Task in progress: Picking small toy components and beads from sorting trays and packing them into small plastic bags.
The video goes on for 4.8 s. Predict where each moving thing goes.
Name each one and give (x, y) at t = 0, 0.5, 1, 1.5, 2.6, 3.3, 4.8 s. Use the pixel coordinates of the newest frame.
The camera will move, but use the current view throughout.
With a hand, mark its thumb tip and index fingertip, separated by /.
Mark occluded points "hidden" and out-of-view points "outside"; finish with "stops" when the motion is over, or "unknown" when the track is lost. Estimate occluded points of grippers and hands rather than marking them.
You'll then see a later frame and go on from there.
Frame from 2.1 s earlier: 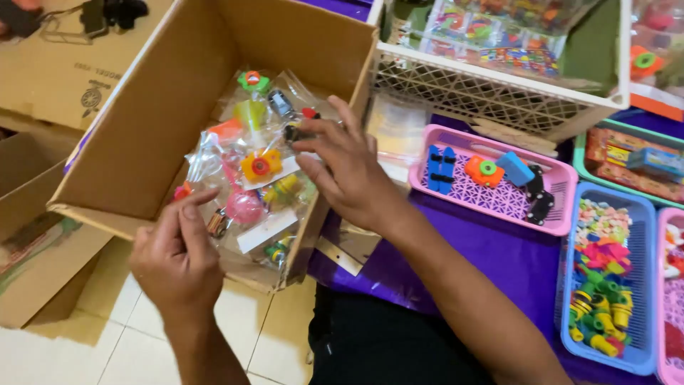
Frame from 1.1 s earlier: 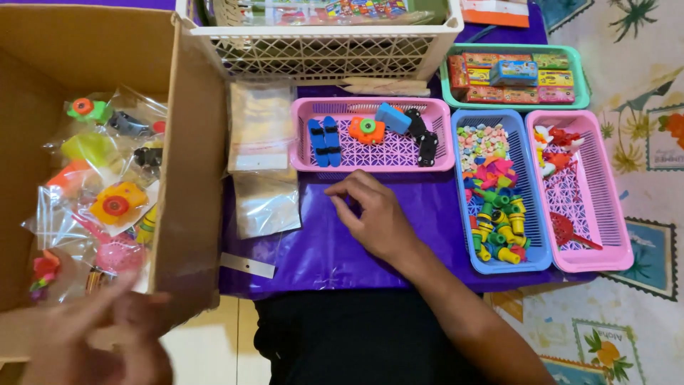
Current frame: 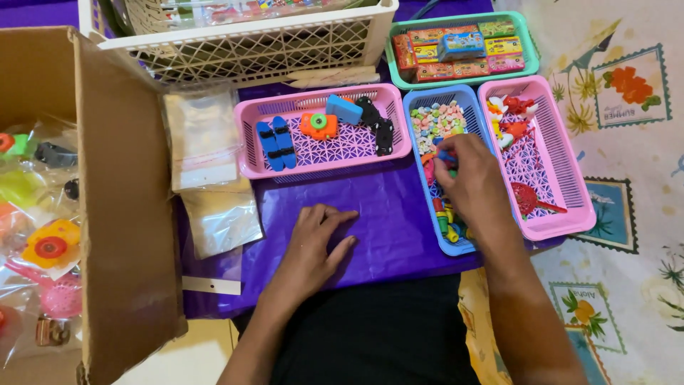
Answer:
small round blue toy piece: (447, 158) (421, 169) (397, 180) (373, 190) stops
bunch of small colorful toy pieces: hidden hidden hidden hidden (358, 234) (362, 237) (374, 230)
left hand: (351, 240)/(356, 214) (349, 237)/(355, 213) (348, 236)/(354, 212) (356, 237)/(356, 211) (340, 191)/(393, 188) (334, 191)/(399, 189) (376, 194)/(411, 186)
right hand: (435, 160)/(438, 146) (375, 193)/(369, 180) (372, 188)/(374, 176) (463, 145)/(471, 144) (461, 147)/(457, 137) (462, 141)/(462, 141) (425, 185)/(413, 177)

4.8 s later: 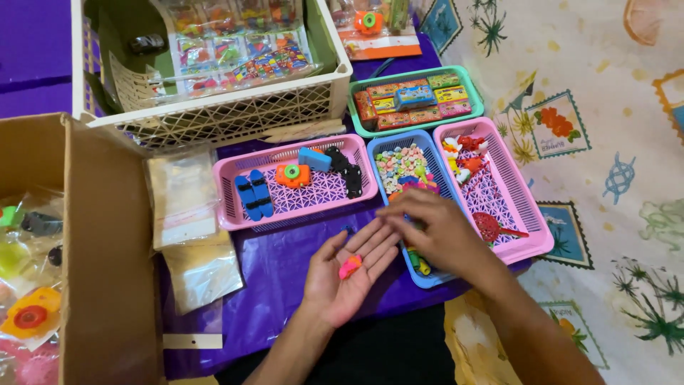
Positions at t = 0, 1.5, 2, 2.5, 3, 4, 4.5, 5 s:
bunch of small colorful toy pieces: (349, 266) (356, 277) (357, 274) (356, 271) (355, 275) (357, 275) stops
left hand: (348, 232)/(381, 222) (358, 241)/(391, 235) (365, 244)/(397, 233) (358, 239)/(389, 229) (359, 241)/(394, 231) (361, 242)/(396, 233) (361, 241)/(396, 233) (360, 242)/(387, 238)
right hand: (390, 221)/(378, 214) (390, 222)/(375, 215) (418, 183)/(418, 184) (382, 249)/(369, 239) (413, 187)/(416, 182) (414, 189)/(418, 188) (414, 185)/(416, 186) (381, 247)/(368, 244)

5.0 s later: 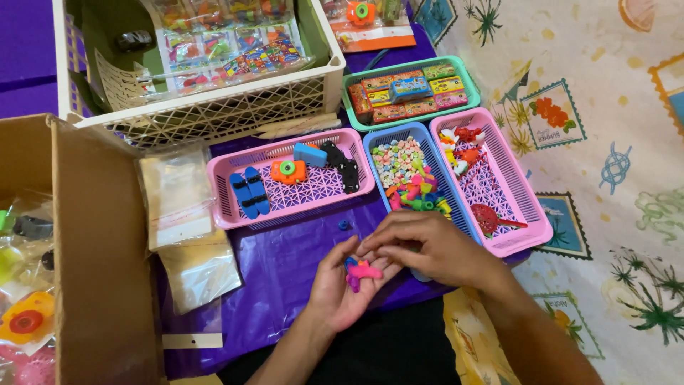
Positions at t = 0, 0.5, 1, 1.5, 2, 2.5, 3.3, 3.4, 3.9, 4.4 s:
bunch of small colorful toy pieces: (360, 273) (357, 275) (358, 272) (356, 273) (357, 272) (341, 271) (340, 273) (336, 272) (318, 268) (310, 267)
left hand: (358, 239)/(384, 234) (358, 240)/(393, 230) (357, 240)/(385, 232) (358, 240)/(391, 229) (356, 240)/(380, 235) (328, 236)/(368, 221) (325, 235)/(372, 223) (315, 233)/(367, 221) (282, 233)/(333, 202) (253, 249)/(292, 200)
right hand: (378, 245)/(365, 243) (404, 190)/(407, 188) (377, 242)/(370, 238) (391, 195)/(395, 196) (380, 246)/(369, 240) (362, 258)/(356, 247) (391, 206)/(393, 205) (408, 185)/(411, 182) (349, 249)/(350, 234) (305, 286)/(305, 250)

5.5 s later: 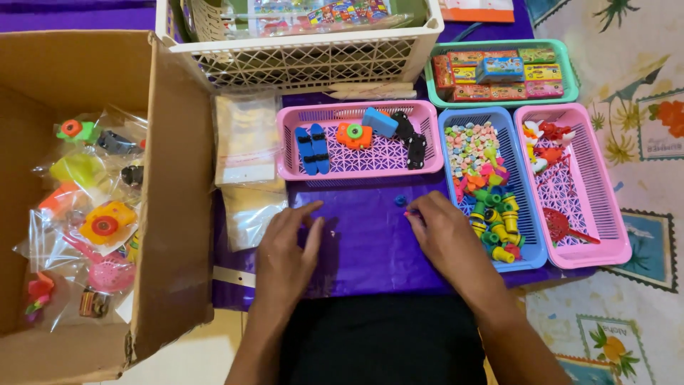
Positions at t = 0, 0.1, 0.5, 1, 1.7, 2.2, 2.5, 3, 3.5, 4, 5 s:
small clear plastic bag: hidden hidden hidden hidden (242, 142) (244, 147) (271, 168) (360, 218) (363, 223) (382, 229) (365, 241)
left hand: (320, 225)/(323, 204) (293, 219)/(297, 203) (269, 243)/(278, 229) (285, 223)/(242, 189) (291, 219)/(248, 186) (294, 219)/(247, 183) (270, 234)/(235, 188) (347, 221)/(333, 180) (367, 226)/(376, 220) (379, 231)/(366, 224) (363, 225)/(358, 216)
right hand: (409, 222)/(409, 213) (402, 224)/(405, 209) (304, 201)/(300, 196) (248, 180)/(256, 170) (250, 176)/(254, 171) (251, 158)/(251, 158) (295, 159)/(296, 167) (386, 219)/(390, 208) (394, 226)/(392, 218) (397, 228)/(403, 220) (375, 237)/(377, 223)

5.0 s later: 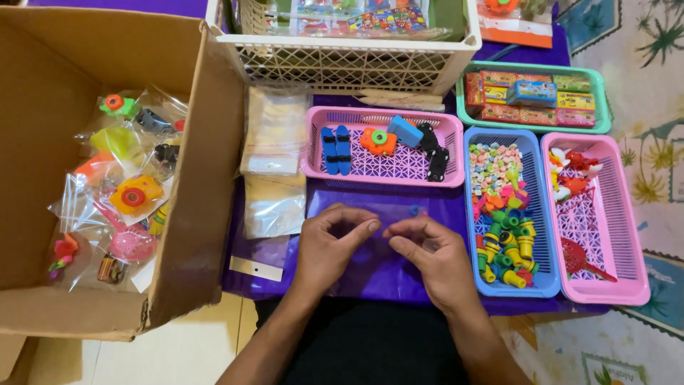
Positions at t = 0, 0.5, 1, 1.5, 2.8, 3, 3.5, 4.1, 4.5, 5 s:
small round blue toy piece: (414, 210) (414, 210) (414, 210) (414, 210) (414, 210) (414, 210) (414, 210) (414, 210) (414, 201) (369, 237)
small clear plastic bag: (379, 237) (367, 215) (358, 219) (356, 224) (356, 230) (353, 228) (358, 234) (365, 239) stops
left hand: (380, 221)/(376, 212) (357, 210)/(330, 169) (338, 201)/(342, 165) (362, 214)/(359, 183) (362, 211)/(364, 199) (352, 205)/(355, 199) (336, 200)/(354, 200) (339, 203)/(363, 204) (343, 202)/(374, 203) (347, 203)/(368, 206)
right hand: (391, 235)/(394, 222) (395, 228)/(386, 218) (364, 266)/(342, 241) (363, 265)/(346, 230) (363, 267)/(350, 237) (365, 264)/(348, 235) (372, 288)/(379, 251) (422, 212)/(417, 199) (423, 206)/(423, 201) (382, 254)/(389, 233)

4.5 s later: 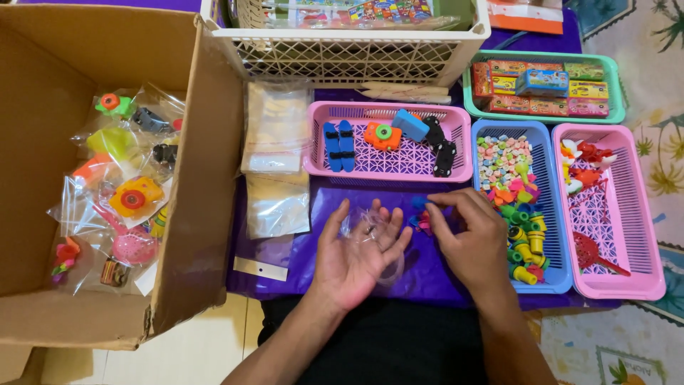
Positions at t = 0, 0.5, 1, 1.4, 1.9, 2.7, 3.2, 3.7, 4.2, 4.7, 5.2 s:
small round blue toy piece: (419, 201) (373, 238) (349, 229) (348, 228) (348, 228) (348, 227) (342, 228) (387, 266) (391, 253) (394, 241) hidden
bunch of small colorful toy pieces: (421, 221) (421, 221) (426, 223) (418, 231) (403, 247) (366, 232) (359, 230) (394, 253) (414, 253) (394, 225) (394, 226)
small clear plastic bag: (371, 242) (370, 237) (374, 242) (374, 243) (376, 240) (372, 240) (372, 238) (405, 249) (421, 244) (394, 212) (401, 206)
left hand: (346, 203)/(378, 203) (350, 204)/(372, 207) (350, 204)/(372, 205) (348, 203)/(373, 203) (349, 204)/(366, 206) (350, 202)/(367, 204) (339, 208)/(361, 186) (378, 269)/(397, 229) (394, 254)/(392, 238) (364, 223)/(365, 221) (367, 234)/(360, 219)
right hand: (428, 206)/(428, 201) (388, 257)/(394, 235) (423, 235)/(431, 204) (416, 223)/(409, 214) (413, 252)/(406, 243) (411, 252)/(388, 240) (396, 251)/(403, 249) (424, 223)/(422, 210) (428, 217)/(426, 202) (505, 207)/(434, 198) (419, 240)/(419, 245)

